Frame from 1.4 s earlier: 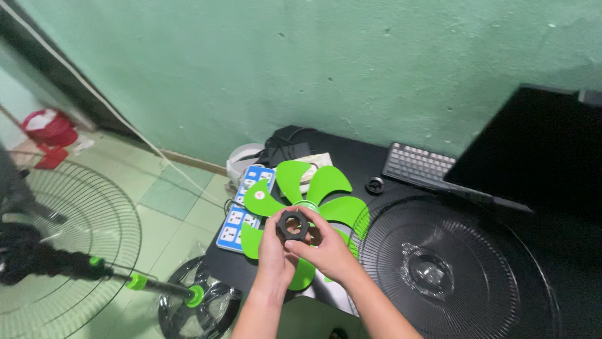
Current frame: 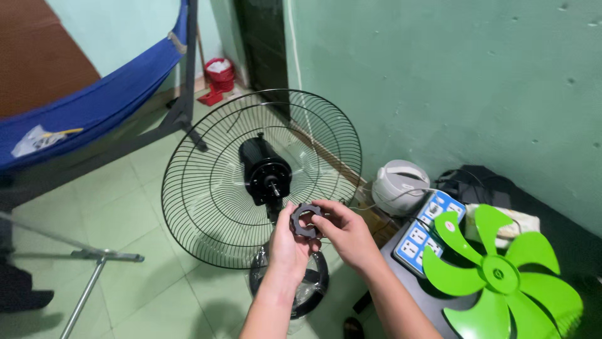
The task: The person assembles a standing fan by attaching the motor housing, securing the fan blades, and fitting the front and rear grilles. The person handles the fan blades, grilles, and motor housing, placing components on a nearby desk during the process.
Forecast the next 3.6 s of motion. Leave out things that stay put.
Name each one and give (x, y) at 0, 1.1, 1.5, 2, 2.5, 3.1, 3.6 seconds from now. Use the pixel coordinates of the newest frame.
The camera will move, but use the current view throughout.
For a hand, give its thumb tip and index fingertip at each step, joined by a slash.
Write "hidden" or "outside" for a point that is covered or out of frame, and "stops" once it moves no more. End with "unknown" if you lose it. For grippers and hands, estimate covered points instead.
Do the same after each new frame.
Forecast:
black plastic locking nut: (306, 220) (308, 163) (303, 158) (305, 159) (290, 155) stops
left hand: (286, 204)/(306, 210) (280, 155)/(298, 144) (277, 155)/(290, 138) (278, 157)/(289, 137) (302, 156)/(291, 137) (279, 155)/(273, 138) (278, 156)/(275, 140)
right hand: (317, 220)/(313, 205) (317, 150)/(304, 137) (312, 140)/(298, 132) (315, 143)/(298, 133) (311, 148)/(296, 136) (316, 144)/(302, 138) (316, 145)/(302, 139)

